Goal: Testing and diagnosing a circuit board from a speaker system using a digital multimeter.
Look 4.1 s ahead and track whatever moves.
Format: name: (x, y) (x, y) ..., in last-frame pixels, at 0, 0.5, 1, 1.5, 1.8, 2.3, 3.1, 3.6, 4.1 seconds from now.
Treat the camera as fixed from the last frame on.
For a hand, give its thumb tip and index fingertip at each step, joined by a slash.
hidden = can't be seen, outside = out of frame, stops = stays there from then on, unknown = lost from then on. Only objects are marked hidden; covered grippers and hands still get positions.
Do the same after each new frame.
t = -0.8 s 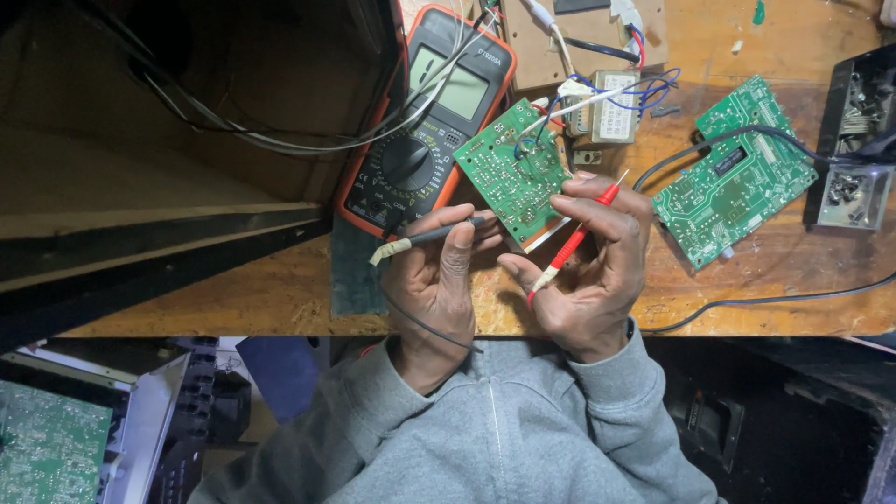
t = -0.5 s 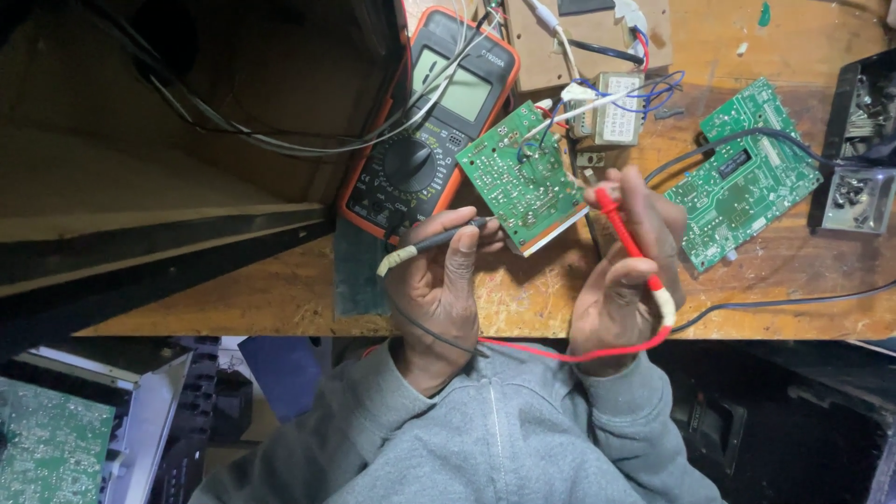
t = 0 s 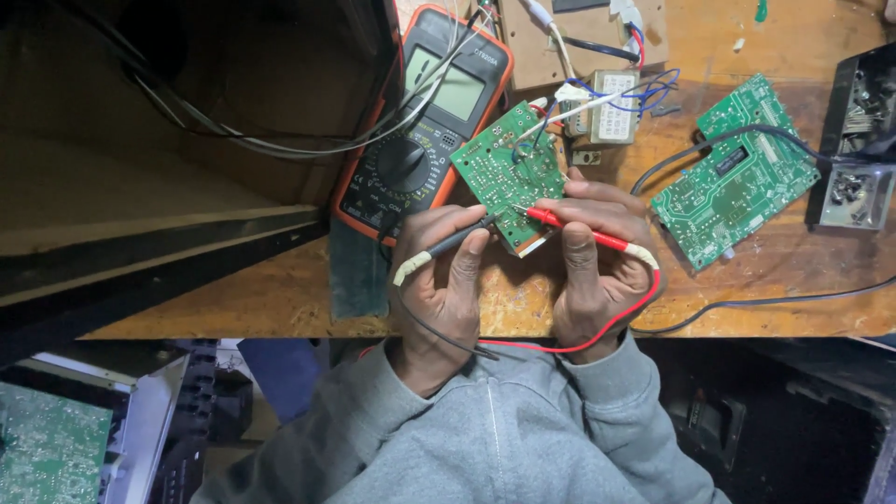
red multimeter probe: (584, 232) (583, 238) (583, 235) (584, 235) (583, 236) (592, 249) (574, 241) stops
black multimeter probe: (448, 242) (446, 242) (446, 241) (443, 241) (445, 239) (430, 236) stops
right hand: (577, 226)/(560, 212) (571, 228)/(558, 218) (572, 225)/(555, 218) (575, 225)/(554, 221) (573, 226)/(554, 222) (580, 242)/(571, 228) (554, 233)/(549, 226) stops

